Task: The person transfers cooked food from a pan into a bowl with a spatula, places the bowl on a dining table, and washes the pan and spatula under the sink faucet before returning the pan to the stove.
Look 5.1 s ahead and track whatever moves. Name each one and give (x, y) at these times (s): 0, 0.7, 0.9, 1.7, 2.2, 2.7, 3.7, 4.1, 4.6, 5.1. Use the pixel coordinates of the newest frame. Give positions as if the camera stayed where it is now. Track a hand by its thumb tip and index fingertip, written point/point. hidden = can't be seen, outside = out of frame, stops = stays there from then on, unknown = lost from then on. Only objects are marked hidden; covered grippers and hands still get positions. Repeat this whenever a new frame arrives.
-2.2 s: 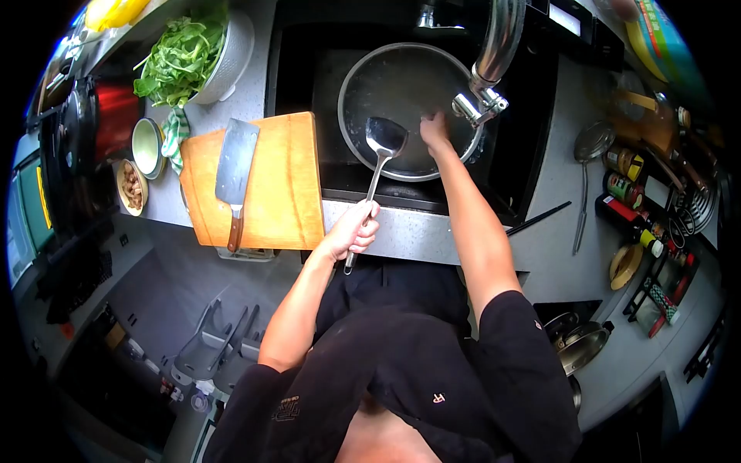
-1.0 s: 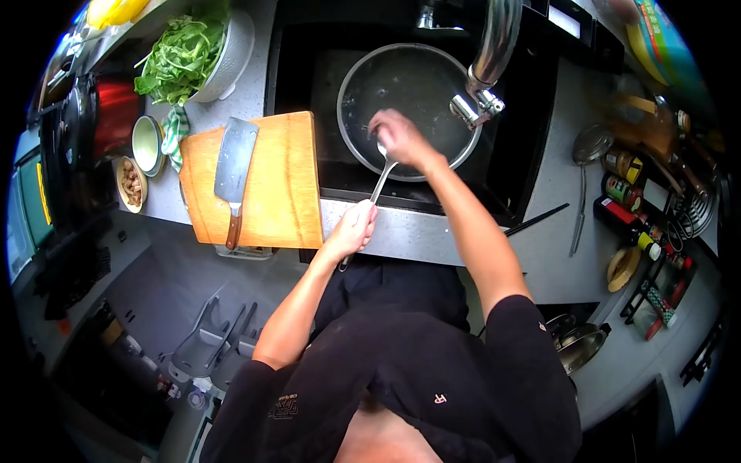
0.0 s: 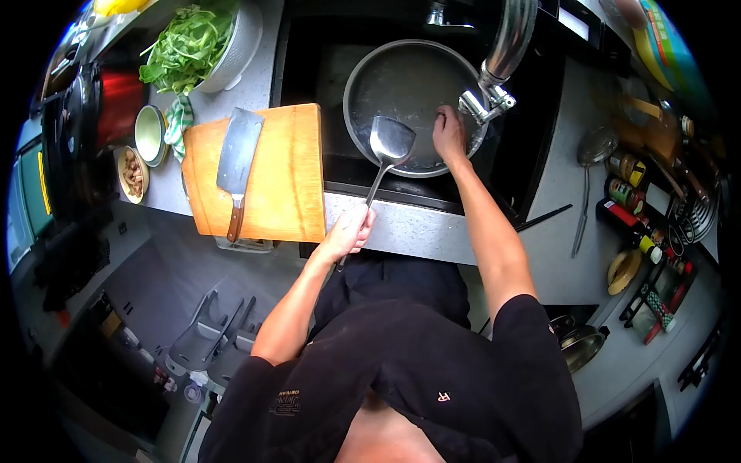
metal spatula: (377, 179) (378, 187) (376, 183) (366, 169) (376, 168) (356, 161) (359, 164) (380, 168) (448, 201) (551, 303)
steel wool scrubber: (441, 118) hidden hidden (431, 117) (381, 133) (439, 117) (468, 125) (528, 120) (582, 119) (582, 119)
left hand: (364, 205)/(369, 224) (379, 201)/(384, 203) (377, 202)/(385, 202) (367, 184)/(375, 189) (375, 185)/(380, 195) (357, 178)/(364, 187) (350, 194)/(348, 196) (369, 203)/(367, 205) (432, 231)/(433, 225) (527, 301)/(534, 288)
right hand: (439, 117)/(438, 108) (394, 124)/(380, 108) (394, 127)/(378, 112) (425, 121)/(430, 110) (388, 139)/(384, 131) (431, 119)/(433, 111) (472, 133)/(474, 127) (567, 102)/(572, 98) (443, 246)/(445, 233) (527, 288)/(525, 288)

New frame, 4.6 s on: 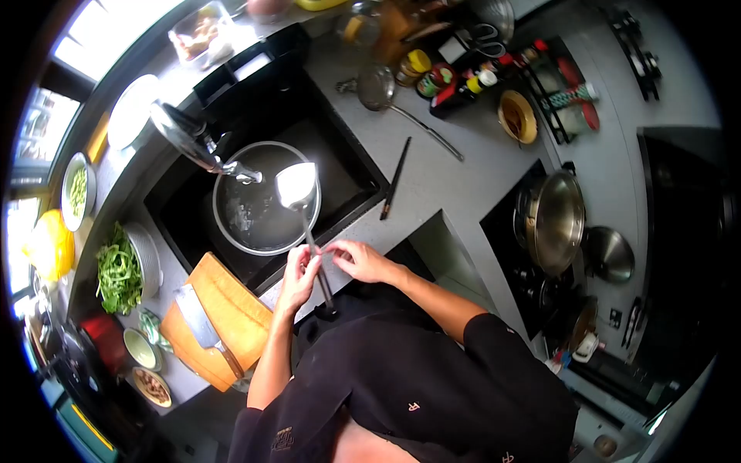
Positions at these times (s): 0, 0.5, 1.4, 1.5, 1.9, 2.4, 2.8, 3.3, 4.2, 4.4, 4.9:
metal spatula: (308, 231) (472, 205) (526, 206) (559, 223) (572, 263) (574, 241) (575, 222) (574, 243) stops
left hand: (317, 258)/(317, 254) (420, 227)/(419, 214) (372, 266)/(372, 273) (382, 264)/(379, 271) (412, 258)/(408, 263) (417, 251)/(412, 255) (418, 248)/(413, 252) stops
right hand: (336, 259)/(330, 250) (438, 218)/(437, 220) (522, 248)/(519, 251) (553, 265)/(548, 266) (562, 276)/(564, 270) (566, 254)/(565, 253) (572, 254)/(569, 242) (565, 257)/(569, 253) (566, 256)/(574, 252) stops

